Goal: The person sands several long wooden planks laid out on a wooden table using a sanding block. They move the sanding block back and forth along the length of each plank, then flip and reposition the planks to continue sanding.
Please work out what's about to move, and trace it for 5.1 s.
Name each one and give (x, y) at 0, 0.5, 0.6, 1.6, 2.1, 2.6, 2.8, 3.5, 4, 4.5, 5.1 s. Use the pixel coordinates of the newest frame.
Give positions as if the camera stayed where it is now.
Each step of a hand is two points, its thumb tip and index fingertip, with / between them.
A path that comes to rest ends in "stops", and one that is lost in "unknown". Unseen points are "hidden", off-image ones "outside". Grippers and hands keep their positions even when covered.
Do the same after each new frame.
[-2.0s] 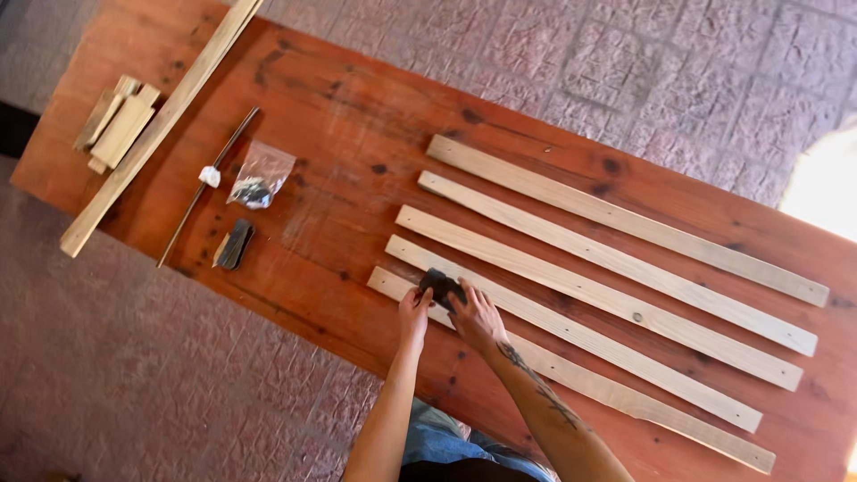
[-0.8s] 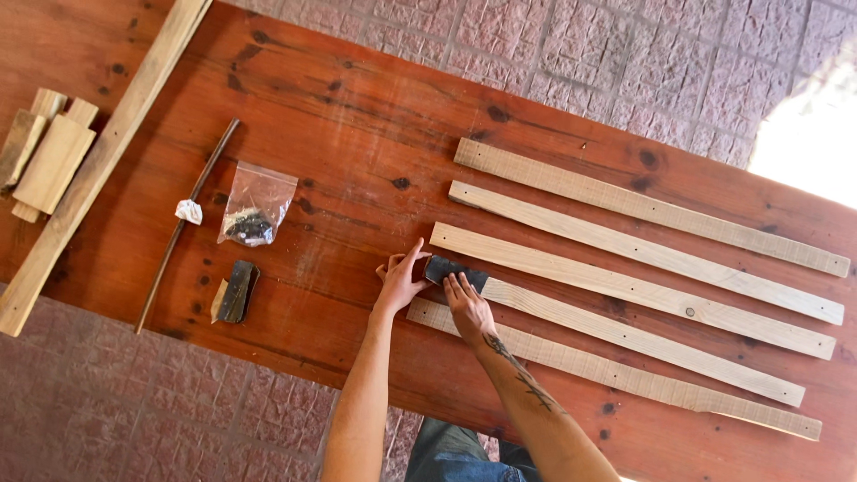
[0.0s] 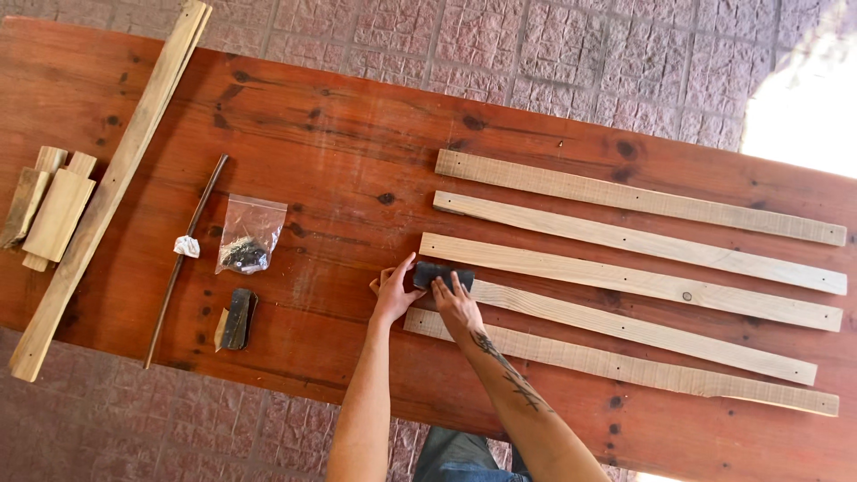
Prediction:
dark sandpaper sheet: (443, 278) (469, 283) (461, 285) (469, 285) (486, 287) (482, 290) (475, 281) (470, 287) (495, 289) (486, 290) (508, 291)
long pale wooden plank: (613, 325) (616, 323) (618, 321) (625, 320) (624, 320) (625, 318) (625, 318) (628, 320) stops
left hand: (423, 292)/(412, 253) (426, 290)/(424, 259) (428, 290)/(425, 260) stops
right hand: (444, 297)/(433, 281) (469, 304)/(458, 284) (466, 305)/(454, 288) (472, 306)/(460, 291) (487, 308)/(477, 293) (484, 309)/(474, 294) (477, 304)/(466, 292) (473, 307)/(461, 293) (491, 316)/(482, 292) (481, 304)/(472, 290) (499, 306)/(491, 291)

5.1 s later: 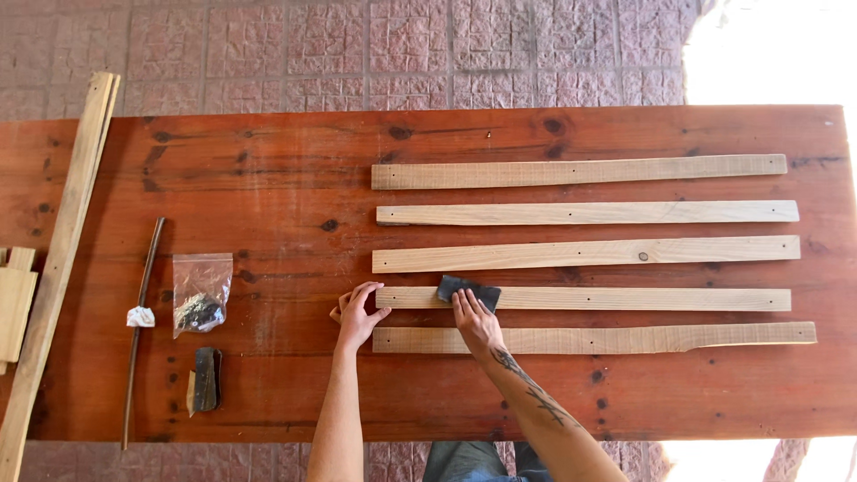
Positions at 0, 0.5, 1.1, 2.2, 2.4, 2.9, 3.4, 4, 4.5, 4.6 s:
left hand: (390, 313)/(382, 285) (391, 310)/(383, 284) (432, 326)/(426, 300) (430, 321)/(428, 303) (426, 325)/(427, 307) (433, 330)/(427, 305) (442, 326)/(422, 302) (436, 312)/(437, 288) stops
right hand: (463, 310)/(452, 296) (471, 312)/(458, 299) (466, 322)/(451, 309) (471, 315)/(459, 303) (466, 313)/(452, 303) (472, 318)/(461, 302) (469, 308)/(460, 293) (477, 309)/(469, 296) stops

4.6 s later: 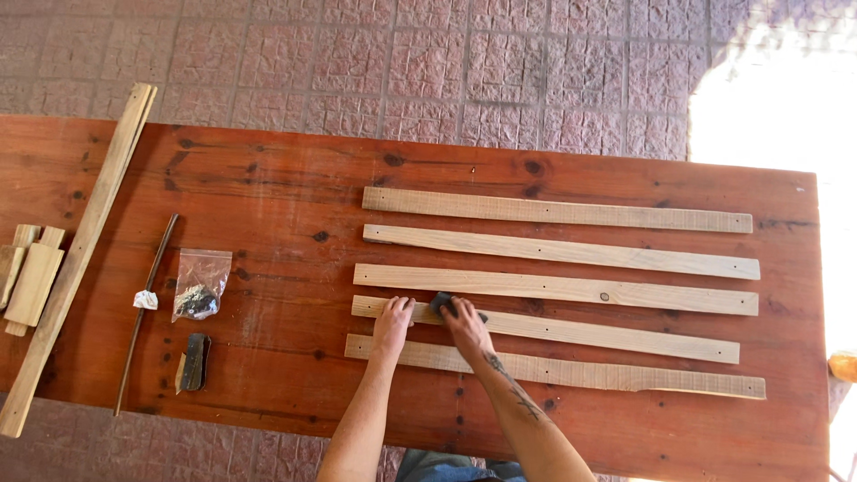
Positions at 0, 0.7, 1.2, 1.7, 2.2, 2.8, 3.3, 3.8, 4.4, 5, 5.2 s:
dark sandpaper sheet: (455, 309) (456, 316) (461, 312) (471, 315) (461, 317) (473, 308) (485, 314) (482, 320) (486, 308) (482, 317) (495, 313)
left hand: (415, 323)/(414, 300) (414, 322)/(414, 300) (419, 324)/(413, 300) (427, 326)/(425, 302) (429, 324)/(424, 298) (425, 325)/(424, 300) (427, 322)/(426, 297) (455, 339)/(454, 311) (461, 344)/(453, 320) (472, 335)/(457, 320) (478, 337)/(458, 324)
right hand: (449, 324)/(440, 312) (449, 329)/(445, 317) (451, 326)/(449, 316) (463, 325)/(462, 314) (456, 327)/(453, 316) (463, 323)/(460, 312) (475, 327)/(475, 314) (475, 334)/(473, 319) (477, 326)/(476, 310) (480, 333)/(476, 318) (489, 332)/(492, 313)

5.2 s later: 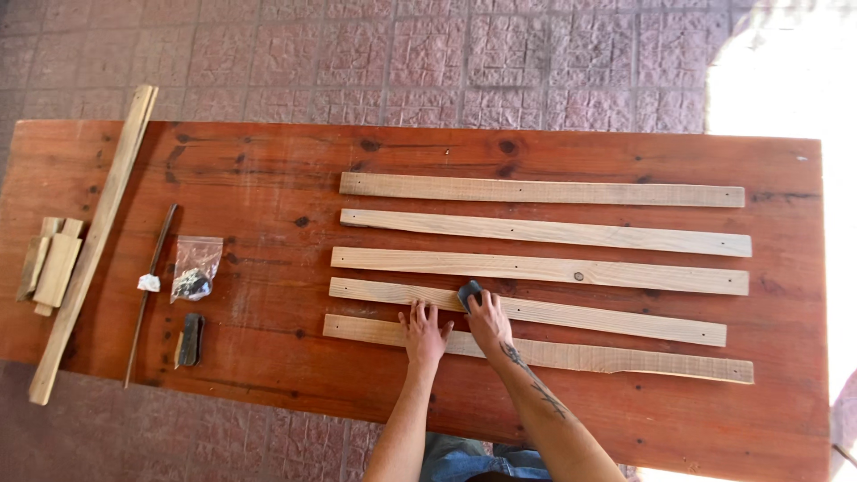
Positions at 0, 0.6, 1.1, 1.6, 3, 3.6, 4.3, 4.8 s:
dark sandpaper sheet: (473, 296) (462, 303) (467, 290) (486, 295) (502, 303) (501, 319) (516, 312) (524, 315)
left hand: (453, 319)/(435, 307) (450, 319)/(434, 305) (448, 321)/(434, 307) (452, 314)/(450, 290) (452, 314)/(450, 289) (453, 316)/(450, 291) (460, 319)/(463, 291) (468, 318)/(470, 294)
right hand: (467, 315)/(469, 296) (465, 320)/(459, 304) (465, 313)/(464, 295) (491, 316)/(483, 300) (493, 322)/(483, 308) (498, 336)/(487, 321) (511, 331)/(499, 314) (521, 331)/(509, 316)

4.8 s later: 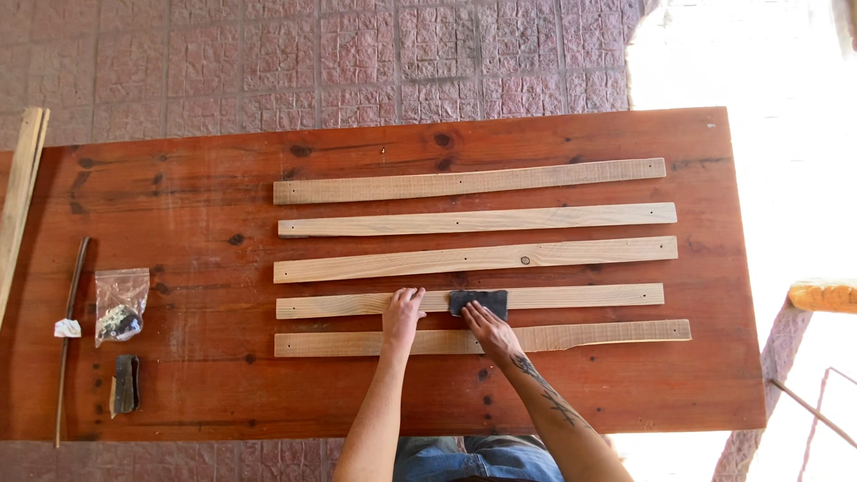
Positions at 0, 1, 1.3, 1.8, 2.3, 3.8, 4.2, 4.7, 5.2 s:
dark sandpaper sheet: (478, 304) (501, 298) (503, 300) (524, 297) (531, 300) (562, 295) (566, 295) (572, 297) (572, 295)
right hand: (477, 320)/(463, 308) (497, 316)/(485, 303) (499, 318)/(488, 302) (518, 316)/(507, 298) (524, 315)/(516, 298) (552, 310)/(544, 292) (552, 309)/(547, 291) (562, 308)/(557, 291) (564, 309)/(558, 291)

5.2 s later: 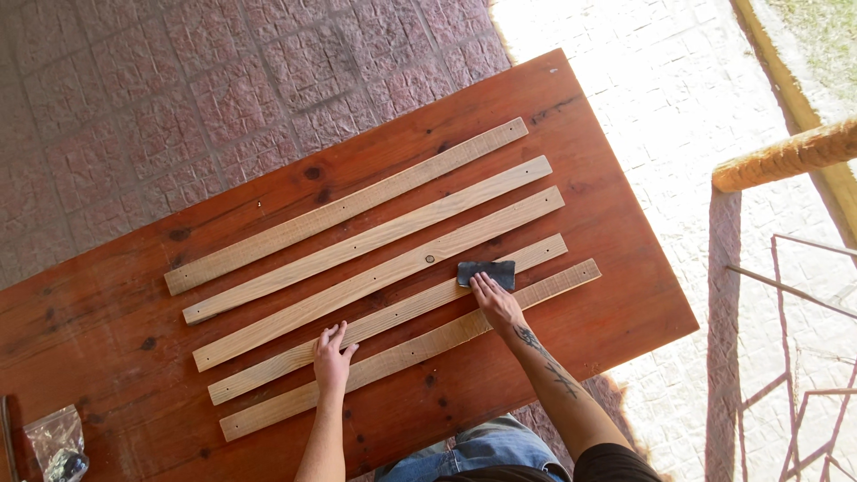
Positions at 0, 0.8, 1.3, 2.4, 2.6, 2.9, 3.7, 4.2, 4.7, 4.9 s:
dark sandpaper sheet: (486, 274) (499, 266) (521, 256) (535, 247) (551, 250) (558, 244) (566, 243) (569, 236) (398, 348) (348, 381)
left hand: (358, 346)/(346, 321) (355, 347)/(345, 323) (354, 350)/(343, 325) (353, 348)/(343, 324) (355, 346)/(343, 322) (354, 347)/(344, 323) (355, 350)/(343, 324) (357, 347)/(346, 322) (368, 349)/(355, 332) (332, 380)/(332, 374)
right hand: (484, 290)/(472, 276) (499, 283)/(487, 270) (516, 274)/(505, 261) (529, 270)/(520, 252) (545, 267)/(538, 248) (548, 263)/(543, 242) (553, 259)/(549, 243) (562, 249)/(557, 234) (403, 331)/(395, 316) (342, 375)/(336, 353)

